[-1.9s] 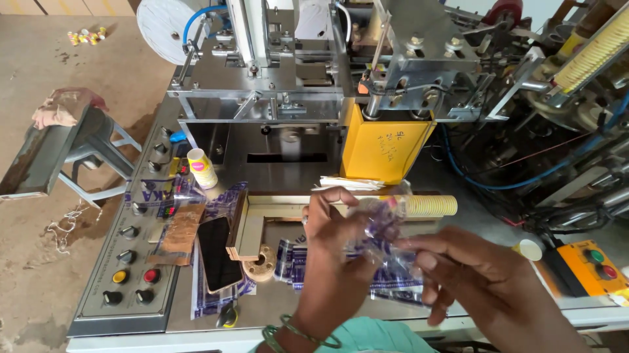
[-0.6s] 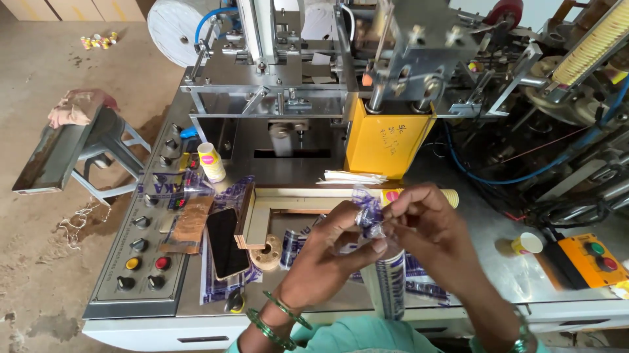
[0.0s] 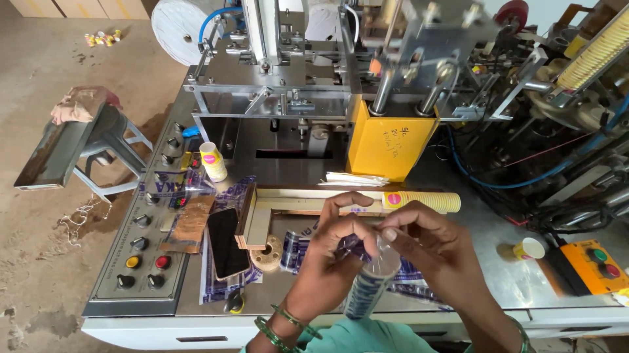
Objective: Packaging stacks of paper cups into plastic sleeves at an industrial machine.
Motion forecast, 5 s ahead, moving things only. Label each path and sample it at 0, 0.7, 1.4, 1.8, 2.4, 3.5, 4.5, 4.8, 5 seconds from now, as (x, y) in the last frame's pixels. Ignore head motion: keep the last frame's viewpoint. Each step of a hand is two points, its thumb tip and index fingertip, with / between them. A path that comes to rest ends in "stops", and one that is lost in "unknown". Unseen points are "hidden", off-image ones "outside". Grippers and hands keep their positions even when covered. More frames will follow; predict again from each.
yellow cup stack in printed sleeve: (371, 279) (386, 280) (228, 269) outside hidden hidden hidden hidden hidden
stack of yellow paper cups: (423, 202) (423, 202) (404, 198) (288, 194) stops
clear sleeve with purple print: hidden hidden hidden hidden hidden (361, 252) (360, 238) (348, 243) (350, 248)
left hand: (362, 260)/(374, 251) (385, 269)/(395, 252) (266, 291)/(253, 286) outside outside (342, 273)/(341, 266) (321, 237)/(311, 219) (314, 245)/(313, 230) (323, 254)/(325, 237)
right hand: (389, 237)/(381, 226) (420, 232)/(414, 224) (421, 201)/(444, 192) unknown

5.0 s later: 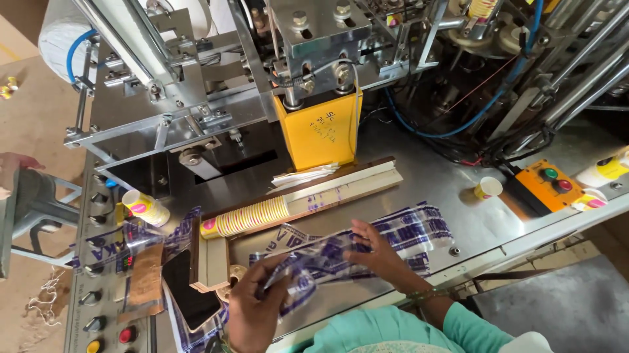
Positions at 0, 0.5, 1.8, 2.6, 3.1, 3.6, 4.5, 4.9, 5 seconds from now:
clear sleeve with purple print: (319, 257) (327, 251) (361, 175) (434, 233) (416, 226) (412, 228) (373, 283) (363, 293) (364, 295)
left hand: (287, 280)/(286, 260) (251, 282)/(249, 265) (300, 247)/(282, 220) (330, 275)/(327, 271) (279, 262)/(282, 255) (280, 252)/(284, 252) (330, 273)/(331, 264) (349, 290)/(343, 296) (347, 290)/(340, 293)
right hand: (348, 252)/(357, 223) (409, 227)/(403, 225) (433, 215)/(428, 207) (561, 204)/(549, 206) (554, 180)/(546, 179) (552, 190)/(545, 187) (404, 256)/(395, 219) (363, 269)/(363, 261) (366, 266)/(364, 255)

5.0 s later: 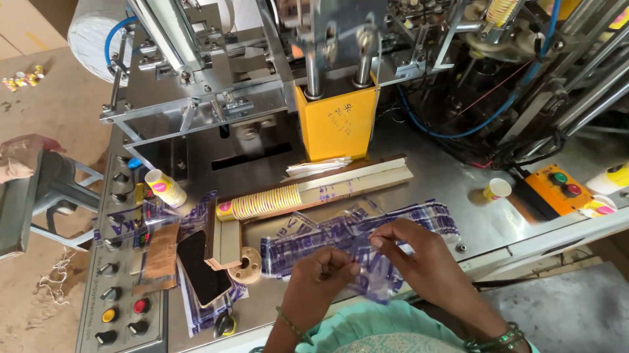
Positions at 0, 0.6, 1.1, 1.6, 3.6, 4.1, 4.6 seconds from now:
clear sleeve with purple print: (374, 272) (372, 276) (365, 282) (369, 281) hidden hidden (324, 234)
stack of yellow paper cups: (501, 12) (501, 12) (501, 12) (501, 12) outside outside (454, 27)
left hand: (357, 267)/(351, 271) (357, 270)/(348, 276) (361, 274)/(351, 276) (358, 274)/(340, 280) unknown
right hand: (377, 244)/(375, 235) (373, 251)/(373, 242) (355, 265)/(363, 238) (366, 260)/(372, 254) outside outside (454, 49)/(467, 22)

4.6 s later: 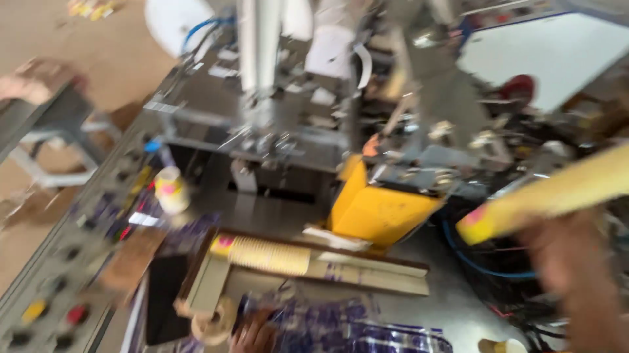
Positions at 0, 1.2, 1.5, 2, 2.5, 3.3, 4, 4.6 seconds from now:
stack of yellow paper cups: (262, 255) (260, 263) (265, 265) (267, 267) (268, 272) (330, 337) outside outside
clear sleeve with purple print: (305, 319) (315, 344) (315, 344) (315, 344) (315, 344) (280, 336) (294, 282) (319, 284)
stack of yellow paper cups: (550, 194) (349, 277) (355, 277) (379, 283) (396, 297) stops
left hand: (273, 345)/(273, 334) (323, 323)/(312, 328) (320, 321)/(315, 327) (304, 317)/(298, 325) (236, 278)/(227, 284) (325, 292)/(335, 276) (316, 265)/(324, 258) outside
right hand: (538, 213)/(560, 190) (342, 293)/(350, 266) (336, 292)/(343, 266) (349, 290)/(360, 267) (318, 296)/(314, 256) (327, 303)/(322, 245) outside/(328, 312) outside

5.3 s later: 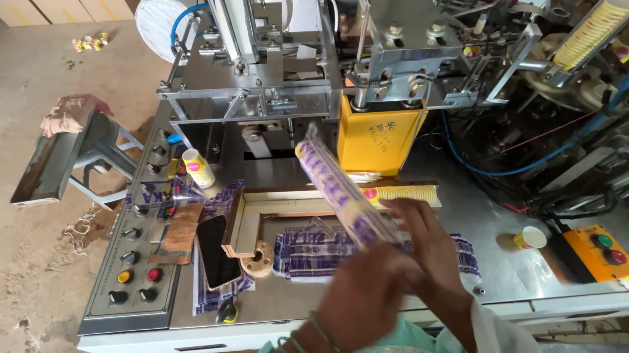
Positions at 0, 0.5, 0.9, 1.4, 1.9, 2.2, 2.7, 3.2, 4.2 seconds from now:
stack of yellow paper cups: (349, 206) (375, 247) (346, 216) (366, 236) (410, 191) (413, 199) (343, 258) (348, 269) (371, 248)
clear sleeve with purple print: (349, 206) (376, 238) (347, 206) (366, 229) (410, 191) (413, 199) (344, 258) (349, 269) (371, 249)
left hand: (413, 278)/(409, 273) (382, 255)/(370, 203) (357, 194)/(345, 180) (350, 211)/(344, 185) (290, 189)/(304, 186) (302, 206)/(304, 204) (351, 234)/(346, 215) (324, 236)/(331, 213) (365, 302)/(350, 272)
right hand: (380, 242)/(387, 197) (401, 240)/(398, 249) (412, 203)/(397, 189) (411, 189)/(384, 170) (338, 206)/(336, 211) (326, 219)/(320, 236) (369, 218)/(364, 223) (354, 229)/(352, 212) (426, 178)/(424, 173)

